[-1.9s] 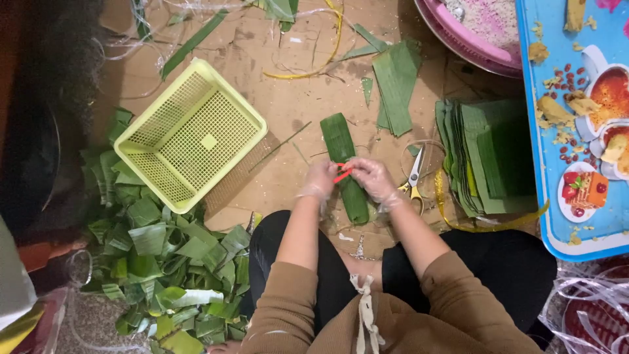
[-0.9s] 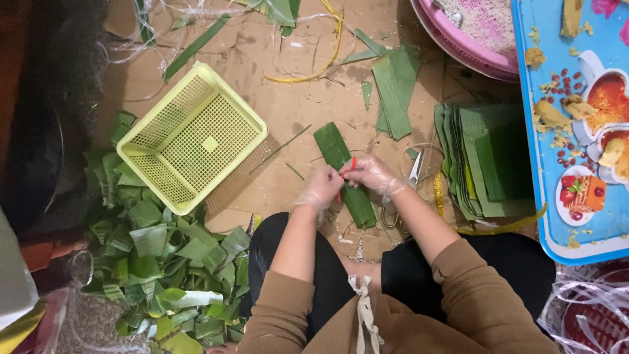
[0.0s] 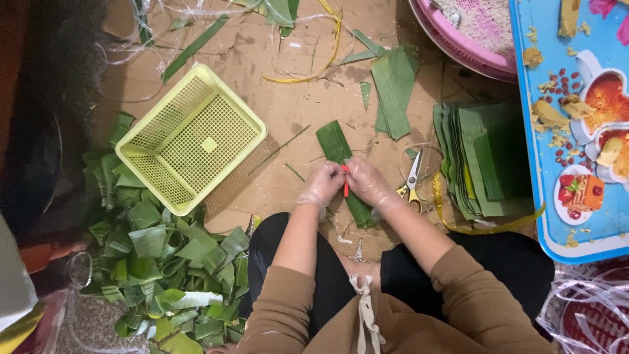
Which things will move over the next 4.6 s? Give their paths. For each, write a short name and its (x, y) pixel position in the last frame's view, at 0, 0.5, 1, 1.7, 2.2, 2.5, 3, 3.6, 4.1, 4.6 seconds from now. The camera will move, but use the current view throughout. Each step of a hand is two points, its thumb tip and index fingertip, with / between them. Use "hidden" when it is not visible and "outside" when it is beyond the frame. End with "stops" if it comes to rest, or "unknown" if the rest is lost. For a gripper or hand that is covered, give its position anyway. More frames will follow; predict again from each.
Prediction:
banana leaf rice roll: (346, 174) (346, 174) (347, 174) (357, 176) (361, 172) (378, 165) (361, 183) (358, 192) (353, 194) (360, 194)
red tie string: (345, 175) (348, 175) (349, 178) (359, 173) (363, 168) (372, 172) (342, 188) hidden hidden hidden
left hand: (344, 177)/(344, 176) (346, 176)/(346, 176) (339, 177)/(342, 174) (357, 192)/(350, 189) (358, 199)/(354, 194) (359, 191)/(356, 190) (353, 194)/(348, 187) (373, 205)/(371, 177) (372, 202)/(364, 178) (358, 211)/(367, 182)
right hand: (343, 175)/(344, 170) (349, 175)/(351, 175) (340, 204)/(355, 172) (371, 174)/(350, 160) (382, 153)/(389, 157) (373, 160)/(384, 161) (348, 192)/(355, 162) (381, 199)/(385, 145) (369, 214)/(345, 175) (403, 212)/(407, 211)

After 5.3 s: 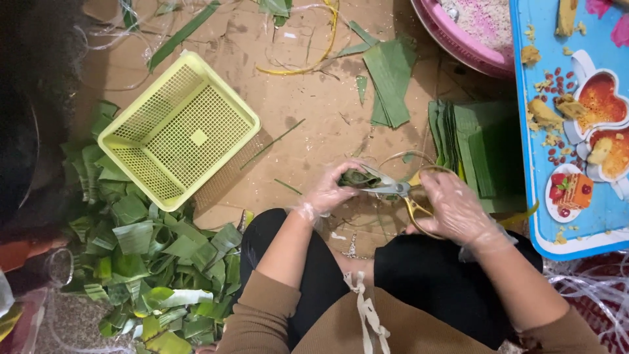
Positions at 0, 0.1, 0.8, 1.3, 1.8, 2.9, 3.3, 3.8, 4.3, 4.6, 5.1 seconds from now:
gold-handled scissors: (398, 188) (396, 184) (389, 181) (400, 159) (396, 157) stops
small banana leaf offcut: hidden hidden (364, 169) (377, 133) stops
left hand: (363, 195)/(363, 171) (365, 192)/(363, 170) (364, 190)/(363, 171) (366, 185)/(367, 175) (372, 215)/(316, 160) (350, 203)/(348, 172) (351, 200)/(349, 171) (351, 202)/(351, 168) (348, 184)/(347, 168) (346, 178)/(346, 169) (345, 177)/(345, 167)
right hand: (403, 235)/(418, 176) (405, 223)/(417, 171) (405, 203)/(406, 176) (401, 183)/(412, 171) (340, 203)/(347, 171) (353, 209)/(348, 163) (361, 211)/(344, 171) (351, 204)/(351, 171) (349, 185)/(349, 168) (348, 175)/(348, 169) (343, 176)/(343, 163)

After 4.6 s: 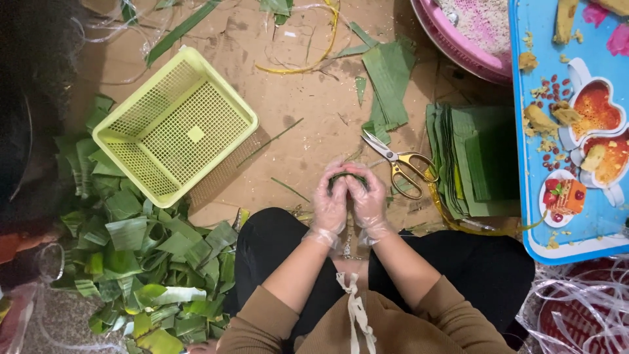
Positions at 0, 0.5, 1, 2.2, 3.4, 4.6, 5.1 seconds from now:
right hand: (346, 175)/(346, 169) (341, 176)/(341, 162) (345, 171)/(342, 162) (367, 173)/(354, 159) (343, 178)/(341, 168) (341, 181)/(345, 177) (342, 183)/(345, 172)

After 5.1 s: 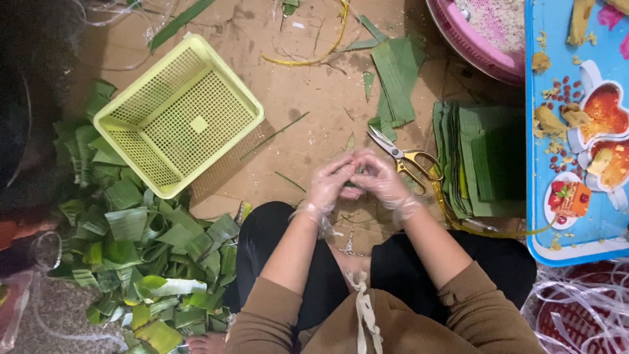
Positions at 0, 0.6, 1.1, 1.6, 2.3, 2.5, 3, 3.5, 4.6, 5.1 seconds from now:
yellow-tipped banana leaf strip: hidden (396, 77) (401, 79) (343, 179) (351, 186) (366, 176) (400, 86) (423, 71) (434, 84) (433, 142)
dark green banana leaf strip: hidden hidden hidden hidden hidden hidden hidden hidden (406, 79) (374, 129)
left hand: (354, 164)/(352, 155) (356, 168)/(353, 155) (355, 169)/(351, 154) (357, 179)/(348, 149) (357, 174)/(354, 154) (354, 175)/(352, 154) (350, 170)/(349, 147) stops
right hand: (347, 179)/(351, 168) (360, 178)/(355, 157) (391, 101)/(399, 99) (357, 177)/(352, 164) (371, 184)/(352, 176) (374, 161)/(361, 151) (385, 104)/(404, 98) (426, 97)/(430, 92) (389, 94)/(413, 95) (381, 135)/(382, 133)

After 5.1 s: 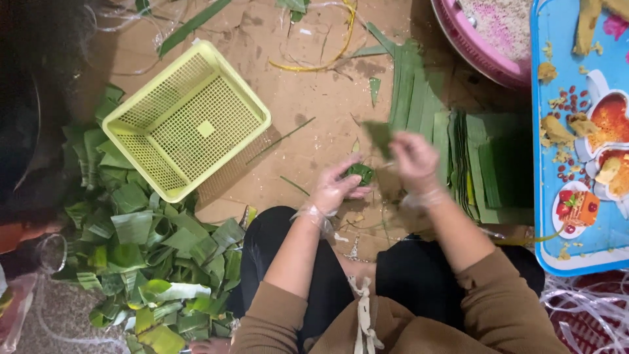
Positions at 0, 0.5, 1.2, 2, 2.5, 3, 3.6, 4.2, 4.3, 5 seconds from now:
yellow-tipped banana leaf strip: (441, 149) (441, 149) (441, 149) (441, 149) (441, 149) (441, 149) (392, 159) (366, 157) (366, 157) (358, 176)
dark green banana leaf strip: (380, 138) (355, 177) (360, 184) (356, 177) (355, 178) (357, 175) (359, 175) (363, 174) (363, 173) hidden
left hand: (360, 177)/(358, 155) (353, 164)/(361, 159) (363, 180)/(362, 162) (367, 178)/(362, 156) (364, 184)/(338, 154) (377, 187)/(369, 168) (374, 188)/(368, 165) (379, 181)/(370, 164) (380, 181)/(371, 163) (365, 173)/(363, 160)
right hand: (387, 145)/(389, 142) (369, 179)/(356, 173) (374, 193)/(355, 179) (361, 191)/(355, 167) (343, 194)/(345, 169) (351, 182)/(351, 164) (400, 163)/(392, 156) (374, 174)/(371, 170) (378, 171)/(374, 167) (367, 181)/(362, 170)

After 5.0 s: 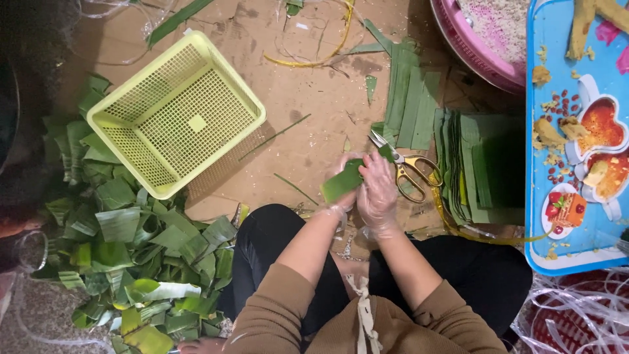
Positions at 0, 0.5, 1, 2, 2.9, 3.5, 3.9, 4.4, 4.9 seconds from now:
banana leaf rice roll: (354, 170) (354, 173) (350, 172) (352, 166) (354, 168) (365, 173) (373, 181) (367, 174) hidden
gold-handled scissors: (399, 159) (399, 159) (399, 159) (399, 159) (438, 113) (430, 104) stops
yellow-tipped banana leaf strip: (354, 174) (349, 173) (348, 171) (355, 164) (356, 162) (368, 171) (377, 181) (369, 174) hidden
clear plastic string: hidden hidden hidden hidden (401, 160) (406, 150) (360, 176) (365, 196) (332, 161)
left hand: (361, 172)/(359, 158) (366, 175)/(360, 157) (346, 171)/(361, 156) (374, 172)/(341, 136) (369, 169)/(351, 150) (373, 182)/(363, 163) (375, 187)/(369, 156) (375, 184)/(374, 155) (381, 170)/(375, 164)
right hand: (363, 179)/(358, 168) (359, 180)/(355, 166) (341, 169)/(359, 164) (333, 192)/(339, 165) (436, 143)/(452, 144) (420, 142)/(421, 141) (367, 170)/(367, 171) (373, 166)/(370, 164) (368, 195)/(372, 199)

